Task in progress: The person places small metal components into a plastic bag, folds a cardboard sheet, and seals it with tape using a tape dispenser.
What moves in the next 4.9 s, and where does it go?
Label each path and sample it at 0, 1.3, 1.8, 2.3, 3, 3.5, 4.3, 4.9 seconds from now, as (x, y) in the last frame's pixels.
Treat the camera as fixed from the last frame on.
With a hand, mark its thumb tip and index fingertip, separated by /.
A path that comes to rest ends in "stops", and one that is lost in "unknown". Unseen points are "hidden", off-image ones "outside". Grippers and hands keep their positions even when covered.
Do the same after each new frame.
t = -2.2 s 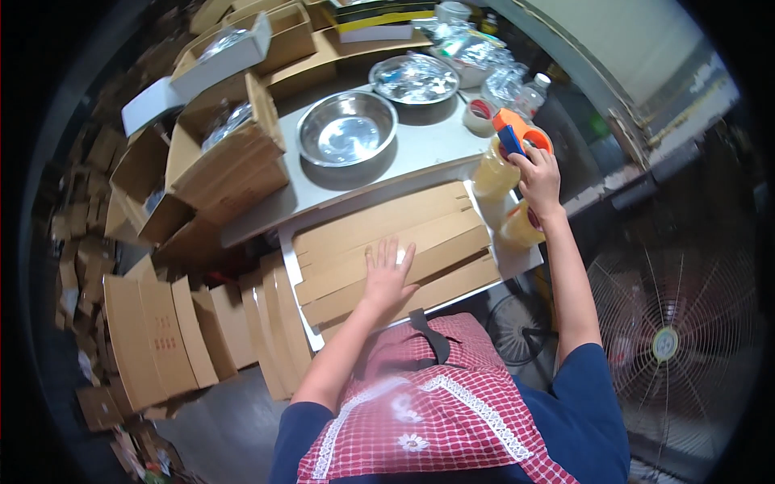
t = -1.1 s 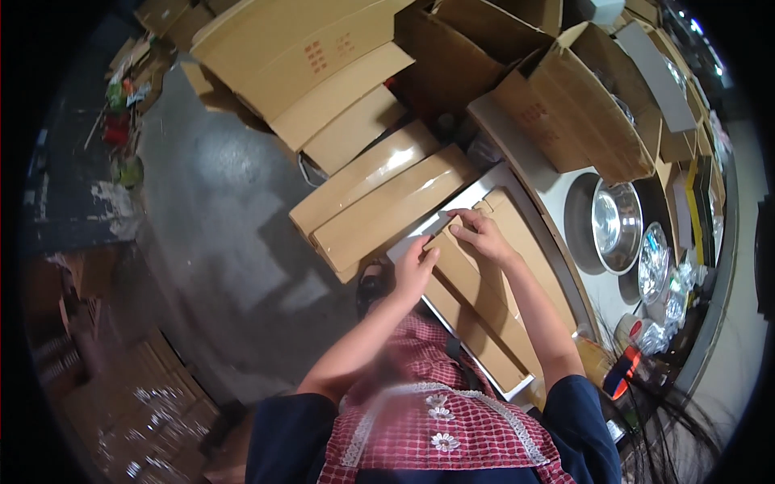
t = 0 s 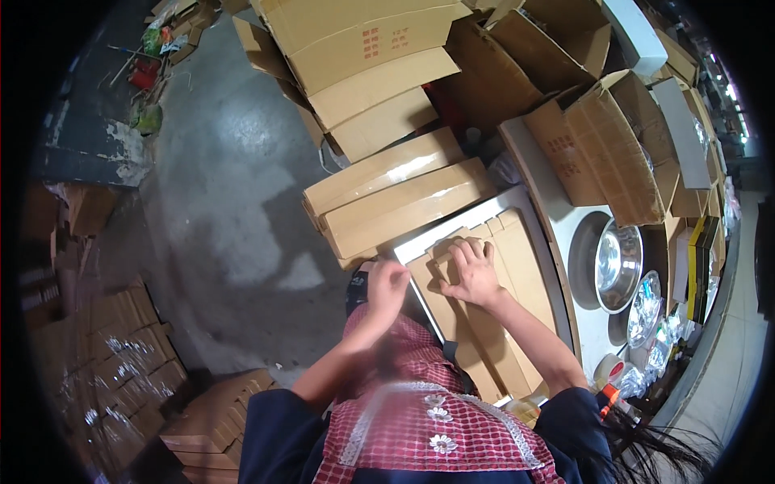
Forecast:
long narrow cardboard box: (484, 315) (482, 303) (460, 296) (460, 295) (460, 293) (464, 297) (454, 287) (470, 299)
flat slotted cardboard sheets: (499, 302) (482, 293) (492, 286) stops
left hand: (407, 272)/(403, 271) (416, 273)/(406, 265) (409, 274)/(399, 266) (398, 248)/(395, 245) (394, 242)/(390, 239) (407, 246)/(401, 237) (415, 224)/(412, 211) (422, 224)/(419, 220)
right hand: (441, 287)/(452, 248) (451, 266)/(455, 226) (408, 262)/(407, 220) (419, 237)/(408, 225) (417, 234)/(413, 209) (421, 229)/(421, 222) (415, 220)/(423, 212) (444, 307)/(481, 264)

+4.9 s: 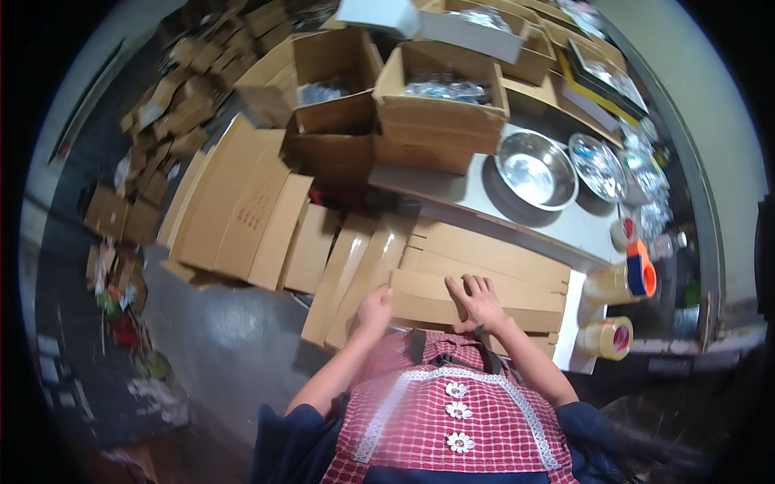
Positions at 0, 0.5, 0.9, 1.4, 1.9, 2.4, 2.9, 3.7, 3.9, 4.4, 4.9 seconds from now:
orange and blue tape dispenser: (639, 271) (639, 271) (642, 266) (478, 261) (393, 263) (388, 265) (387, 268) (407, 277) (416, 276) stops
long narrow cardboard box: (466, 306) (461, 299) (464, 299) (459, 301) (448, 299) (436, 298) (441, 295) (454, 302) (458, 303) (455, 300) (463, 299)
left hand: (388, 291)/(386, 290) (375, 269)/(377, 268) (373, 268)/(376, 267) (381, 271)/(380, 273) (379, 268)/(377, 258) (364, 261)/(376, 260) (366, 261)/(369, 263) (378, 263)/(376, 267) (387, 267)/(387, 272) (386, 279)/(389, 266) (384, 299)/(398, 247)
right hand: (455, 328)/(448, 279) (437, 315)/(435, 274) (621, 283)/(640, 270) (493, 286)/(500, 271) (413, 271)/(413, 271) (403, 269)/(405, 272) (398, 272)/(407, 276) (416, 279)/(432, 283) (421, 278)/(439, 281) (420, 277)/(427, 265) (425, 291)/(414, 271)

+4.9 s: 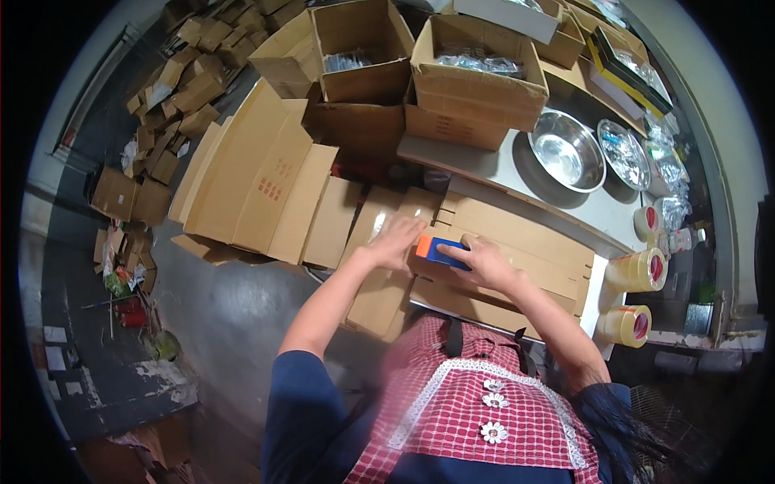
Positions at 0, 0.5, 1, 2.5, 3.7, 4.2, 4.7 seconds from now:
orange and blue tape dispenser: (444, 252) (533, 277) (574, 296) (576, 305) (512, 279) stops
left hand: (409, 276)/(424, 222) (405, 278)/(422, 223) (398, 277)/(416, 222) (529, 316)/(543, 269) (558, 284)/(564, 282) (564, 291)/(562, 291) (566, 293)/(564, 292)
right hand: (455, 268)/(443, 247) (546, 297)/(530, 274) (583, 313)/(574, 292) (587, 324)/(577, 300) (544, 323)/(554, 323) (545, 300)/(543, 301) (549, 297)/(549, 300)

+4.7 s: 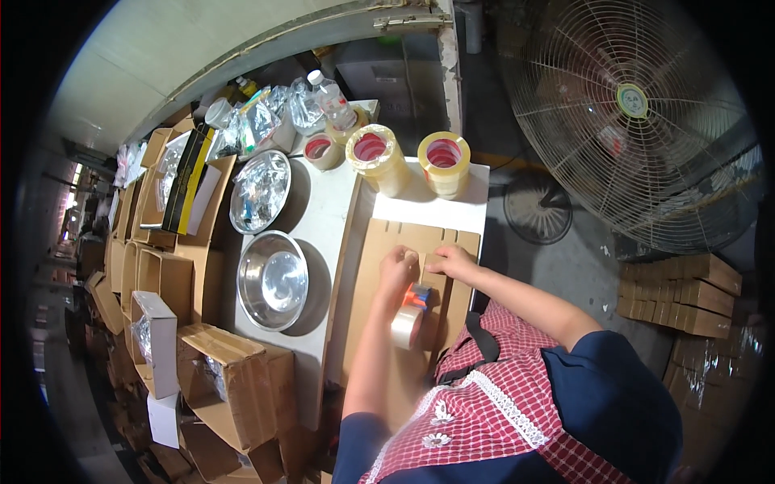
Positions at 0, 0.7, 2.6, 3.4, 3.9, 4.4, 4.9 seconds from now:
long narrow cardboard box: (407, 345) (407, 349) (429, 365) (403, 344) (395, 368) (392, 377) (390, 381)
left hand: (417, 254)/(416, 255) (413, 255)/(407, 255) (440, 368)/(412, 332) (409, 354)/(388, 335) (373, 295)/(364, 253) (358, 311)/(359, 297) (362, 283)/(360, 274)
right hand: (424, 268)/(428, 260) (426, 265)/(434, 264) (464, 295)/(475, 289) (389, 277)/(400, 264) (390, 304)/(375, 294) (386, 314)/(370, 292) (384, 351)/(370, 345)

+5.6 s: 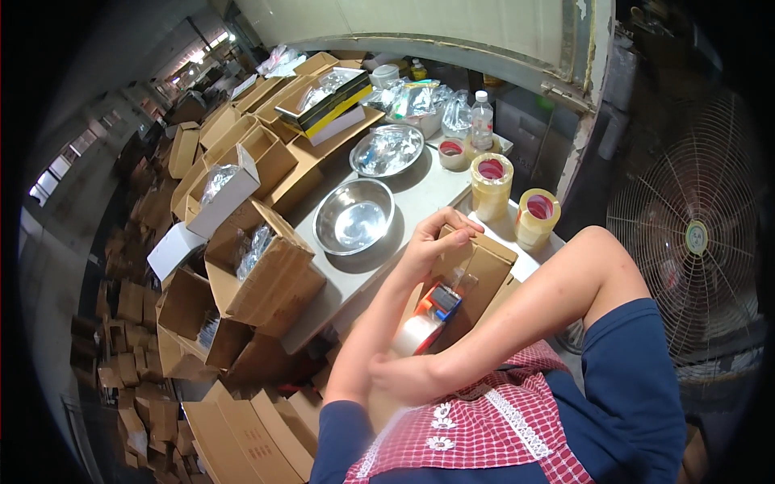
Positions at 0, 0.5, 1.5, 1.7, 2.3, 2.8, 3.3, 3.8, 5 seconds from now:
orange and blue tape dispenser: (427, 318) (403, 337) (507, 228) (504, 223) (514, 194) (532, 212) (506, 222) (512, 200) (522, 189)
long narrow cardboard box: (446, 302) (427, 339) (442, 316) (451, 322) (450, 318) (450, 317) (447, 316) (446, 315) (452, 307)
left hand: (464, 234)/(464, 236) (465, 237)/(465, 234) (456, 232)/(464, 245) (466, 239)/(478, 244) (473, 241)/(477, 249) (470, 265)/(482, 251) (466, 272)/(482, 252) (470, 286)/(478, 251) (486, 289)/(478, 251)
right hand: (412, 384)/(404, 374) (403, 301)/(395, 293) (541, 232)/(488, 211) (541, 223)/(480, 214) (548, 197)/(498, 194) (577, 209)/(526, 210) (549, 225)/(488, 228) (553, 194)/(502, 192) (555, 180)/(513, 182)

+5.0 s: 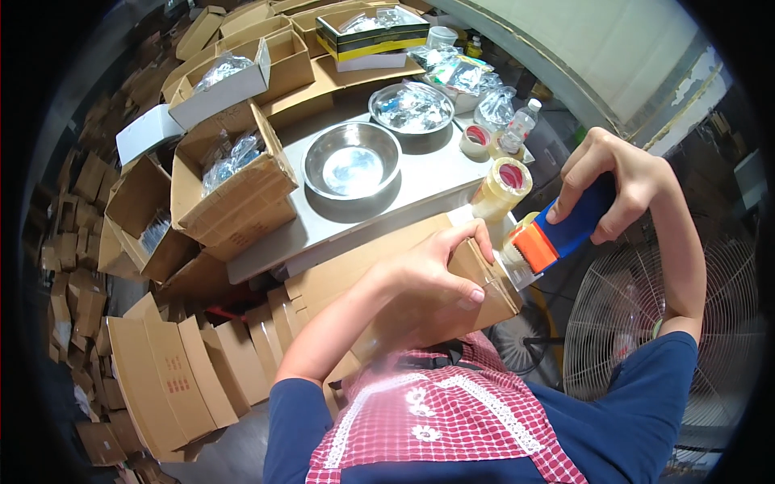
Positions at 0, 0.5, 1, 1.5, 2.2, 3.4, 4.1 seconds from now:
orange and blue tape dispenser: (563, 224) (504, 273) (386, 340) (392, 318) (423, 273) (419, 291) (420, 292)
long narrow cardboard box: (438, 305) (409, 332) (317, 393) (327, 384) (316, 395) (266, 366) (288, 360)
left hand: (482, 302)/(486, 258) (423, 315)/(421, 275) (359, 394)/(336, 316) (375, 387)/(342, 298) (366, 396)/(352, 355) (252, 359)/(252, 375) (323, 379)/(304, 354)
right hand: (604, 237)/(564, 216) (537, 279)/(498, 263) (435, 344)/(386, 329) (430, 333)/(381, 310) (413, 314)/(391, 285) (405, 305)/(398, 301) (429, 307)/(437, 276)

